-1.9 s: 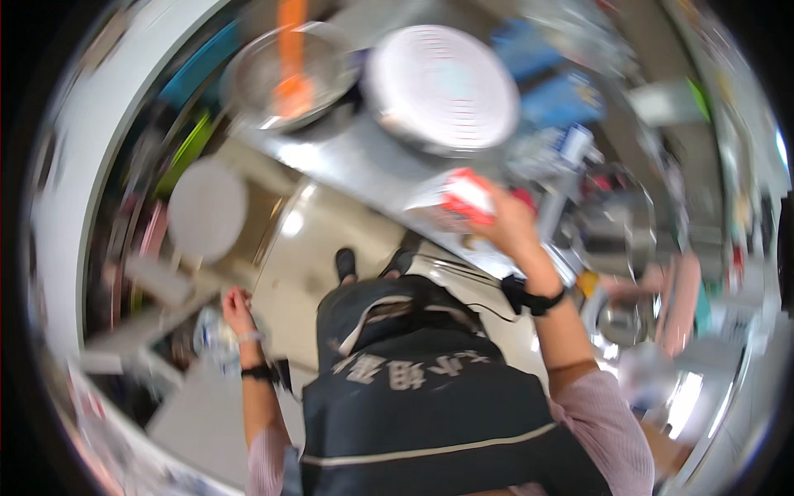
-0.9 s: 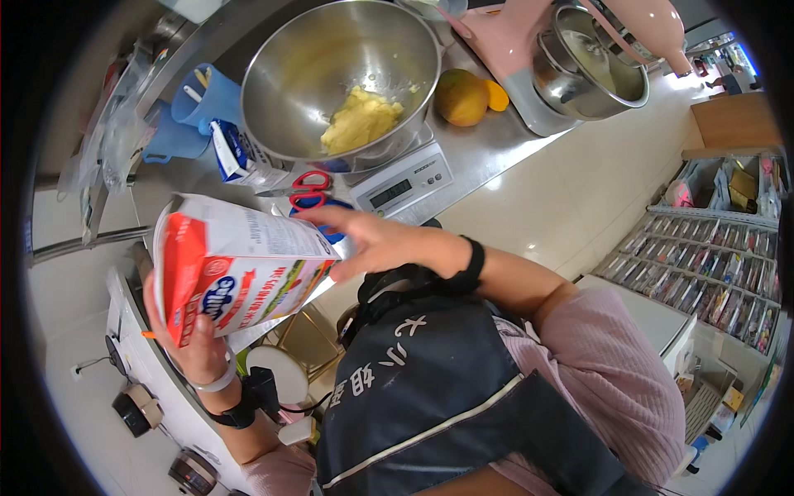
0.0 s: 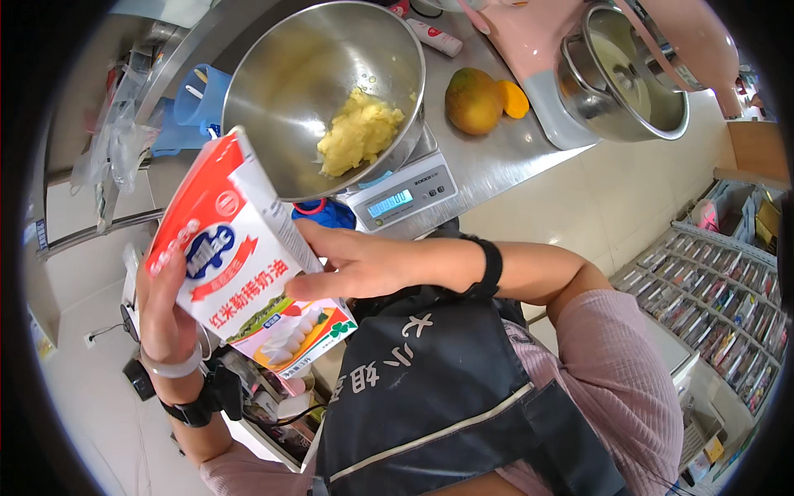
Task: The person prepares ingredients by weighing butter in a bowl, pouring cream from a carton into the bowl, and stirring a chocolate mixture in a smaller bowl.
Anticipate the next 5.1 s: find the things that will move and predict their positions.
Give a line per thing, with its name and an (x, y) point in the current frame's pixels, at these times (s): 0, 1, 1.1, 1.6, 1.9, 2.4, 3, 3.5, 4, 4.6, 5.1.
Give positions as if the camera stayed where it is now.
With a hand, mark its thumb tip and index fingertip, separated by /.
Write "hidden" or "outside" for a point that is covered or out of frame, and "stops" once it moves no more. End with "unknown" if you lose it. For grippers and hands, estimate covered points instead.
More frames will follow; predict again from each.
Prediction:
red and white cream carton: (248, 260) (250, 288) (249, 292) (252, 295) (250, 281) (254, 288) (254, 293) (255, 287) (256, 292) (256, 285) (251, 270)
left hand: (169, 249)/(190, 220) (196, 244)/(221, 218) (198, 252)/(219, 226) (204, 261)/(218, 232) (185, 239)/(217, 228) (204, 256)/(216, 232) (202, 268)/(211, 244) (193, 252)/(217, 236) (207, 255)/(218, 240) (209, 265)/(219, 243) (195, 256)/(206, 234)
right hand: (294, 294)/(274, 239) (266, 265)/(244, 269) (268, 266)/(248, 271) (264, 285)/(251, 278) (281, 233)/(261, 238) (277, 251)/(260, 244) (273, 263)/(260, 255) (281, 246)/(262, 245) (278, 261)/(261, 263) (277, 258)/(268, 260) (274, 241)/(258, 239)

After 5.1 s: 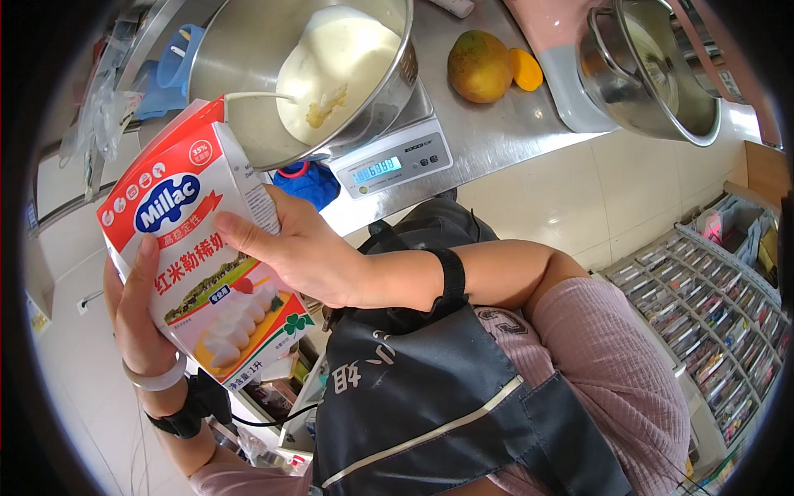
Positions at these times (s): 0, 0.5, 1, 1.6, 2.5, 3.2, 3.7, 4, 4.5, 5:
red and white cream carton: (202, 248) (209, 251) (197, 229) (178, 267) (278, 376) (438, 259) (439, 157) (429, 137) (444, 143) (444, 143)
steel refrigerator door: hidden hidden hidden hidden (466, 171) (554, 227) (575, 247) (570, 255) (571, 231) (573, 219)
left hand: (143, 236)/(162, 208) (160, 231)/(166, 209) (141, 285)/(146, 244) (158, 335)/(141, 281) (307, 356)/(283, 341) (394, 252)/(389, 226) (411, 159)/(390, 156) (409, 137)/(386, 137) (428, 166)/(411, 162) (191, 169)/(165, 163)
right hand: (220, 218)/(215, 211) (228, 218)/(217, 214) (215, 239)/(217, 193) (373, 274)/(377, 244) (391, 194)/(411, 177) (506, 305)/(521, 310) (565, 344)/(589, 342) (562, 363)/(587, 364) (558, 349)/(581, 349) (555, 318)/(570, 322)

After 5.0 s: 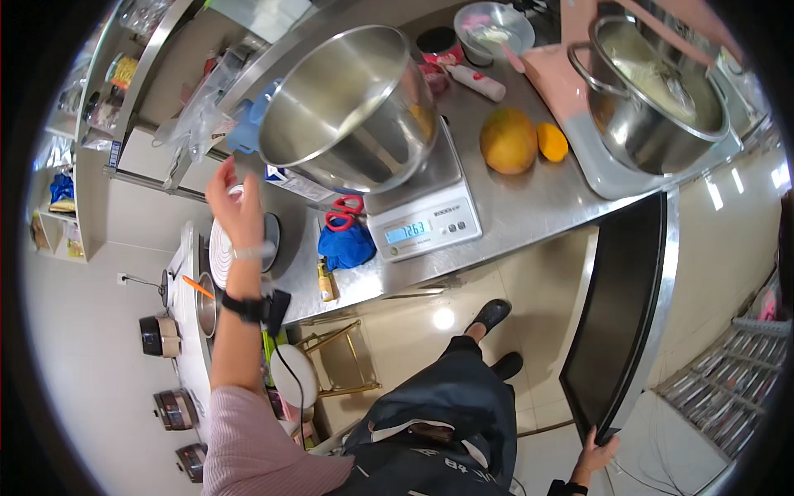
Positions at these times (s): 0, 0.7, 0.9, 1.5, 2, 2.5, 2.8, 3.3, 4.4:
blue and white carton: (298, 185) (229, 243) (316, 333) (501, 260) (484, 236) hidden hidden hidden hidden
large steel mixing bowl: (350, 112) (350, 112) (350, 112) (350, 112) (350, 112) (350, 112) (350, 112) (350, 112) (251, 293)
steel refrigerator door: (623, 316) (629, 306) (635, 316) (626, 356) (617, 372) (609, 308) (564, 289) hidden hidden
left hand: (254, 180)/(237, 168) (201, 250)/(196, 237) (255, 330)/(252, 295) (495, 262)/(482, 255) (478, 218)/(460, 215) (510, 335)/(508, 328) (455, 348)/(455, 336) (284, 144)/(322, 163) (234, 362)/(238, 351)
right hand: (596, 429)/(613, 433) (589, 425)/(605, 430) (601, 425)/(614, 434) (608, 464)/(635, 460) (590, 482)/(619, 486) (548, 429)/(569, 429) (475, 385)/(498, 370) (477, 262)/(494, 252) (410, 195)/(416, 142)

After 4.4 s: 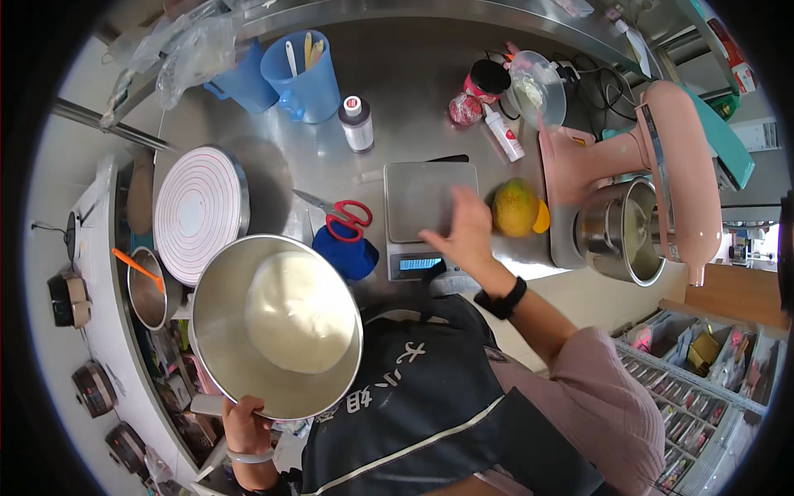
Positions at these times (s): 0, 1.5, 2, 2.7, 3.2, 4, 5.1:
large steel mixing bowl: (277, 325) (265, 325) (263, 315) (273, 313) (282, 300) (289, 305) (287, 253)
digital kitchen scale: (429, 217) (395, 73) (402, 53) stops
red-handled scissors: (339, 216) (339, 216) (339, 216) (346, 218) (349, 165) hidden hidden
yellow-handled knife: (308, 228) (308, 228) (308, 228) (308, 228) (308, 228) (308, 228) (479, 209)
left hand: (258, 398)/(256, 384) (263, 391)/(264, 385) (263, 383)/(263, 373) (272, 377)/(270, 366) (277, 366)/(273, 349) (285, 371)/(281, 358) (279, 318)/(282, 315)
right hand: (431, 232)/(456, 190) (429, 52)/(429, 63) (385, 139)/(389, 87) (341, 219)/(339, 192) (367, 178)/(353, 139) (228, 40)/(233, 29) (473, 245)/(473, 253)

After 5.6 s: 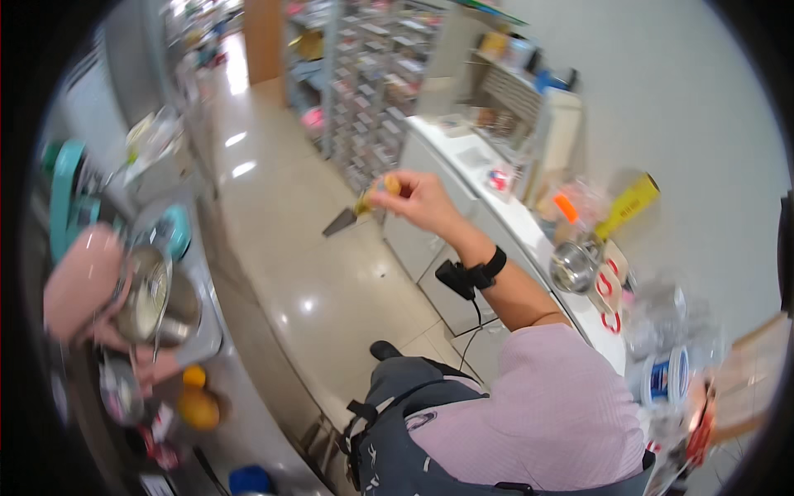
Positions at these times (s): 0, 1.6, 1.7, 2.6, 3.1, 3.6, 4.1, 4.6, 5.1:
yellow-handled knife: (357, 210) hidden hidden (564, 80) hidden hidden hidden hidden hidden
left hand: outside (237, 344)/(245, 348) (238, 342)/(246, 345) (250, 328)/(259, 327) (272, 363)/(276, 355) (348, 479)/(346, 472) outside outside outside
right hand: (377, 197)/(385, 196) (571, 66)/(571, 65) (570, 66)/(571, 65) (575, 69)/(578, 70) unknown

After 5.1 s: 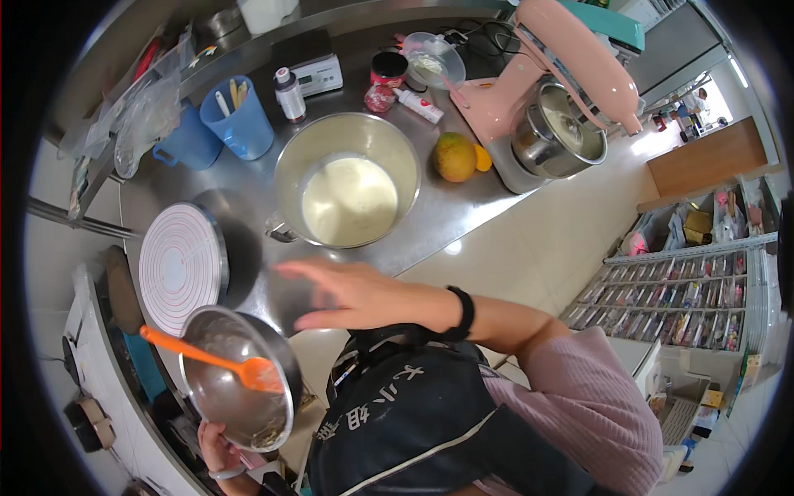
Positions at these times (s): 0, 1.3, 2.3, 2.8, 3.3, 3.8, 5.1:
small steel bowl: (239, 378) (223, 308) (218, 324) (260, 328) (289, 320) (284, 284) (284, 284)
orange spatula: (213, 360) (356, 168) (430, 71) (443, 70) hidden hidden hidden
left hand: (217, 423)/(220, 410) (178, 351)/(180, 333) (219, 408)/(221, 401) (241, 395)/(242, 383) (264, 373)/(263, 368) (260, 360)/(278, 356) (383, 199)/(376, 200)
right hand: (310, 326)/(289, 265) (423, 163)/(429, 179) (420, 95)/(429, 99) (426, 181)/(429, 189) (392, 271)/(392, 263) (468, 348)/(477, 348) unknown

